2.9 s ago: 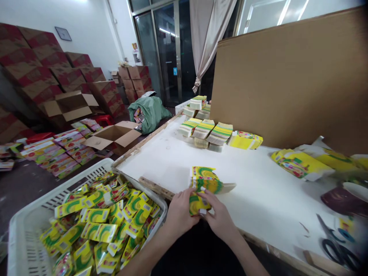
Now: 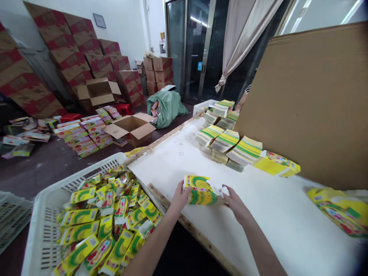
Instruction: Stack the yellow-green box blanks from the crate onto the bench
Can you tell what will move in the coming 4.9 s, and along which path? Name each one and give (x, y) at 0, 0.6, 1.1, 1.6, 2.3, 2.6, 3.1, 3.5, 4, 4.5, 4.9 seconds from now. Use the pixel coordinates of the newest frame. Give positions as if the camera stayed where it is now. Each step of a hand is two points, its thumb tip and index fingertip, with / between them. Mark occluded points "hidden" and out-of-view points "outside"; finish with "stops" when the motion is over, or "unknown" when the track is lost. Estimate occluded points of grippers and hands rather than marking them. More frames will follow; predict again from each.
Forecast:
yellow-green carton blank: hidden (198, 183) (201, 182) (195, 196) (188, 196) (200, 192) (201, 202) (212, 218) (204, 212) (199, 206) (201, 207)
left hand: (192, 186)/(188, 179) (191, 187)/(185, 178) (186, 190)/(177, 180) (200, 192)/(201, 185) (183, 184)/(192, 189) (194, 190)/(198, 186) (209, 221)/(201, 187) (216, 233)/(210, 199) (203, 221)/(201, 194) (199, 217)/(198, 197) (203, 220)/(201, 197)
right hand: (222, 191)/(223, 185) (215, 195)/(207, 184) (212, 194)/(215, 184) (205, 206)/(210, 198) (196, 217)/(197, 199) (205, 205)/(205, 195) (217, 205)/(208, 198) (210, 204)/(204, 191) (209, 214)/(202, 199) (210, 220)/(203, 217) (210, 215)/(202, 207)

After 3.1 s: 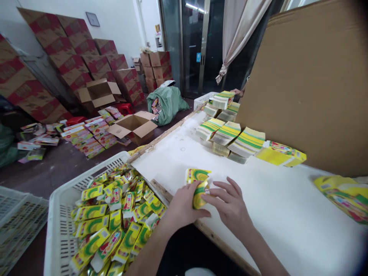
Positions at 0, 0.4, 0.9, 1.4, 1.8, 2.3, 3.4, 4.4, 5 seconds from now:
yellow-green carton blank: (200, 195) (211, 210) (205, 204) (199, 199) (201, 200) (140, 189) hidden hidden hidden
yellow-green carton blank: hidden hidden hidden hidden hidden (201, 178) (204, 185) (199, 189) (207, 197)
left hand: (208, 212)/(200, 181) (216, 223)/(210, 192) (204, 213)/(200, 187) (199, 209)/(198, 190) (204, 212)/(201, 190) (151, 194)/(142, 180) (201, 182)/(200, 172) (189, 184)/(196, 179) (216, 217)/(206, 181)
right hand: (217, 197)/(207, 191) (209, 196)/(204, 184) (209, 206)/(202, 192) (211, 212)/(203, 209) (211, 207)/(202, 200) (214, 190)/(212, 176) (219, 196)/(219, 187) (207, 204)/(206, 192) (222, 200)/(217, 188)

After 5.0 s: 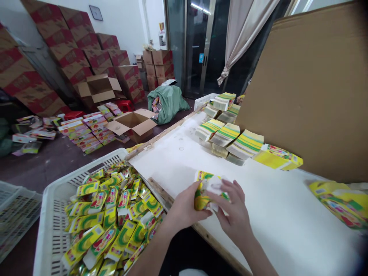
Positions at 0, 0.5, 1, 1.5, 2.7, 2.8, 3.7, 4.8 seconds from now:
yellow-green carton blank: (204, 196) (209, 204) (200, 197) (191, 190) hidden hidden hidden hidden
yellow-green carton blank: hidden hidden hidden hidden (211, 178) (210, 178) (195, 191) (196, 191)
left hand: (212, 216)/(203, 180) (210, 216)/(210, 196) (201, 208)/(201, 187) (185, 198)/(186, 179) (197, 193)/(196, 188) (199, 191)/(196, 188) (191, 188)/(198, 188) (197, 189)/(194, 178)
right hand: (218, 200)/(214, 188) (211, 194)/(208, 178) (210, 205)/(203, 185) (206, 200)/(207, 177) (224, 190)/(224, 178) (222, 192)/(222, 180) (208, 209)/(214, 186) (200, 206)/(201, 190)

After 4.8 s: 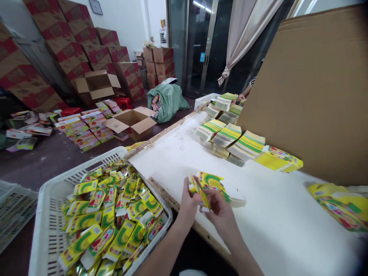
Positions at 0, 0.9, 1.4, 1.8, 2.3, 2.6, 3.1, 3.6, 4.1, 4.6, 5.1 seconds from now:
yellow-green carton blank: (199, 192) (211, 207) (201, 202) (201, 199) (199, 197) (197, 202) (196, 195) hidden hidden hidden hidden
yellow-green carton blank: hidden hidden hidden hidden hidden hidden hidden (211, 182) (214, 180) (197, 193) (191, 193)
left hand: (201, 191)/(197, 179) (216, 222)/(211, 189) (208, 216)/(208, 185) (203, 210)/(201, 190) (197, 201)/(202, 192) (195, 194)/(195, 187) (184, 183)/(190, 183) (136, 177)/(116, 174) (174, 182)/(170, 175) (200, 189)/(201, 181) (188, 182)/(195, 182)
right hand: (202, 208)/(204, 191) (216, 194)/(221, 176) (204, 212)/(203, 187) (210, 206)/(205, 189) (211, 206)/(201, 199) (210, 208)/(203, 192) (205, 210)/(199, 198) (226, 194)/(221, 181) (224, 195)/(226, 183) (206, 204)/(212, 194) (207, 214)/(209, 187)

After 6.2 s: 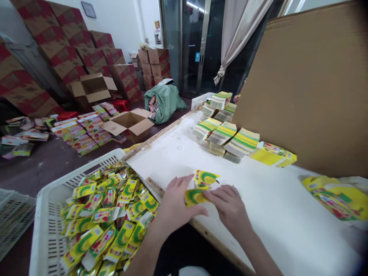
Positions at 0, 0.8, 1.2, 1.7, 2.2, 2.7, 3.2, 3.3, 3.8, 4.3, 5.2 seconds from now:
yellow-green carton blank: (197, 197) (211, 208) (209, 208) (202, 197) (200, 197) hidden hidden hidden hidden hidden hidden
yellow-green carton blank: hidden hidden hidden hidden hidden (208, 180) (199, 191) (201, 195) (198, 196) (197, 191) (199, 190)
left hand: (202, 209)/(195, 177) (212, 224)/(214, 191) (205, 218)/(203, 184) (202, 210)/(201, 188) (201, 209)/(201, 188) (155, 192)/(151, 179) (201, 190)/(204, 186) (205, 194)/(208, 182) (197, 195)/(203, 183) (192, 187)/(198, 182) unknown
right hand: (215, 198)/(203, 193) (211, 196)/(205, 183) (213, 208)/(205, 189) (210, 207)/(201, 195) (207, 205)/(199, 193) (226, 193)/(217, 181) (214, 205)/(215, 190) (212, 208)/(214, 191) (207, 208)/(213, 196) (208, 206)/(213, 194) (210, 210)/(213, 188)

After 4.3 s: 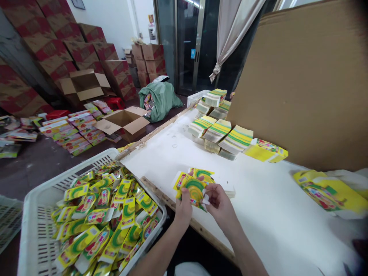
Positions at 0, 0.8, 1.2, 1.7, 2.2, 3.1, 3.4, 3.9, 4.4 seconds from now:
yellow-green carton blank: (191, 189) (192, 188) (189, 188) (200, 189) (196, 191) (199, 198) (198, 193) (169, 190) (103, 224)
right hand: (202, 203)/(207, 191) (203, 207)/(206, 185) (198, 212)/(200, 185) (203, 201)/(203, 191) (214, 196)/(203, 193) (205, 203)/(199, 185) (209, 201)/(201, 188) (209, 193)/(210, 176) (217, 188)/(215, 183)

